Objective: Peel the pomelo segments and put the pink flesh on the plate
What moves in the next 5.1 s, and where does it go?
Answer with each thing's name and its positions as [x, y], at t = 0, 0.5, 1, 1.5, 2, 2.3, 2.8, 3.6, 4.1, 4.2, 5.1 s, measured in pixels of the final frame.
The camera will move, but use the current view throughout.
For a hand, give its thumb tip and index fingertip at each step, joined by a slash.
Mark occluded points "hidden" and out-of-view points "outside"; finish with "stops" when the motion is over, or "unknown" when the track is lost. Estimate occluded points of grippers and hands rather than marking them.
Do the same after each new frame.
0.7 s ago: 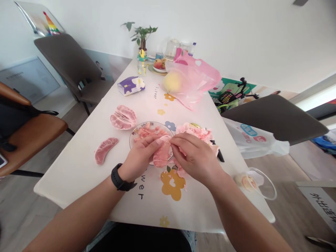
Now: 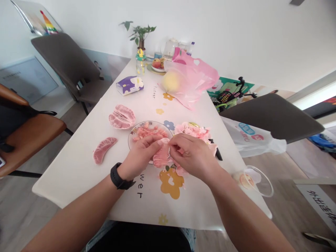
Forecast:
pink pomelo segment: [162, 153] [163, 153] [164, 155] [162, 156] [163, 155] [163, 154] [151, 150] [158, 150] [160, 145] [159, 145] [153, 154]
left hand: [164, 141]/[165, 140] [170, 152]/[171, 148] [169, 153]/[171, 146] [169, 151]/[169, 148] [170, 159]/[172, 151] [168, 160]/[172, 151] [156, 145]/[161, 144] [167, 144]/[164, 148] [164, 144]/[161, 144] [167, 146]/[163, 147] [164, 141]/[162, 153]
right hand: [174, 145]/[171, 151] [173, 151]/[178, 152] [177, 151]/[176, 151] [173, 147]/[169, 152] [174, 144]/[176, 151] [175, 147]/[178, 151] [190, 140]/[189, 145] [176, 139]/[178, 145] [170, 136]/[170, 141] [166, 138]/[167, 141] [169, 143]/[169, 148]

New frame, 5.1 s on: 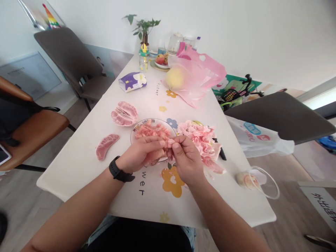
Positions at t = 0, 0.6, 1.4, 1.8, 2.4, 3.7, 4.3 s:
pink pomelo segment: [156, 152] [161, 150] [146, 140] [159, 139] [164, 146] [159, 137] [161, 139]
left hand: [168, 140]/[165, 151] [170, 143]/[170, 148] [149, 129]/[156, 129] [161, 137]/[161, 130] [168, 144]/[168, 139] [164, 139]/[161, 131] [164, 143]/[164, 132]
right hand: [173, 141]/[172, 147] [175, 140]/[175, 147] [214, 133]/[209, 132] [199, 139]/[196, 135] [171, 142]/[168, 142] [170, 132]/[164, 126] [167, 139]/[163, 133]

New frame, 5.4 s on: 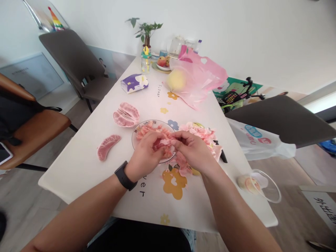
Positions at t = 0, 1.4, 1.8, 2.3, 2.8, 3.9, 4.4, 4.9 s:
pink pomelo segment: [164, 144] [162, 145] [162, 155] [162, 159] [166, 156] [165, 154] [159, 145] [160, 148]
left hand: [162, 147]/[165, 140] [166, 139]/[164, 137] [170, 151]/[169, 150] [170, 157]/[169, 155] [176, 152]/[172, 156] [171, 165]/[168, 152] [162, 138]/[168, 141] [165, 131]/[169, 146]
right hand: [171, 139]/[170, 137] [170, 138]/[159, 136] [173, 147]/[168, 154] [174, 150]/[172, 159] [174, 149]/[176, 158] [200, 135]/[196, 136] [210, 136]/[206, 139] [180, 147]/[177, 135]

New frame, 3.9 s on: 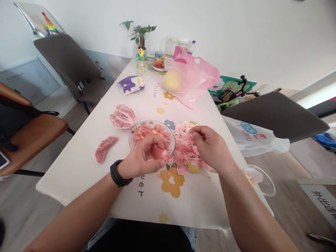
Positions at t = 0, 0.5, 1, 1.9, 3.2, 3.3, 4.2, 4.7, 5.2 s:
pink pomelo segment: [160, 153] [154, 145] [156, 148] [161, 146] [157, 138] [157, 137] [147, 130] stops
left hand: [167, 163]/[163, 150] [157, 138]/[163, 140] [160, 130]/[165, 146] [171, 147]/[163, 148] [159, 138]/[157, 135] [158, 137]/[156, 134] [149, 129]/[146, 130] [148, 129]/[145, 132] [147, 128]/[143, 131]
right hand: [194, 133]/[191, 135] [205, 134]/[202, 137] [176, 145]/[173, 134] [164, 146]/[166, 148] [168, 134]/[173, 132] [169, 133]/[175, 131] [158, 129]/[157, 126] [161, 124]/[164, 128] [163, 122]/[165, 124]

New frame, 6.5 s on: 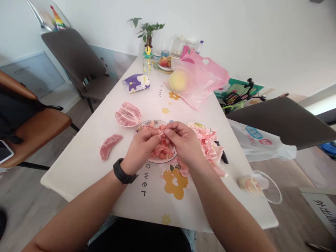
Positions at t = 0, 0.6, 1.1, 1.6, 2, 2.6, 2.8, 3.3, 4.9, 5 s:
pink pomelo segment: [157, 134] [155, 135] [149, 136] [159, 136] [157, 133] [152, 136] [152, 136] [151, 137] [151, 132] [152, 132]
left hand: [162, 135]/[164, 138] [159, 132]/[155, 136] [155, 132]/[155, 134] [164, 135]/[165, 137] [160, 137]/[158, 142] [156, 132]/[149, 141] [155, 130]/[150, 137] [155, 131]/[151, 136] unknown
right hand: [164, 128]/[165, 130] [163, 133]/[164, 133] [171, 128]/[171, 128] [169, 129]/[170, 130] [166, 133]/[164, 133] [165, 131]/[157, 130] [161, 131]/[150, 125] [156, 133]/[157, 139] [163, 133]/[155, 122] [159, 135]/[152, 123]

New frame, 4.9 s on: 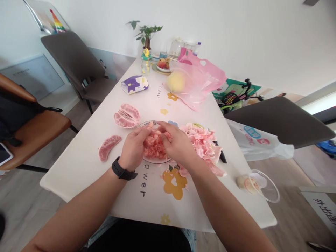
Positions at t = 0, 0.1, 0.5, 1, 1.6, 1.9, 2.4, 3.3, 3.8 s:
pink pomelo segment: [149, 133] [150, 133] [153, 133] [147, 138] [150, 137] [155, 136] [156, 136] [151, 134] [150, 133]
right hand: [161, 133]/[153, 122] [157, 135]/[150, 124] [163, 134]/[160, 134] [213, 134]/[211, 140] [215, 132]/[214, 138] [211, 131]/[207, 136] [162, 138]/[159, 142] [164, 139]/[166, 146] [167, 139]/[160, 134]

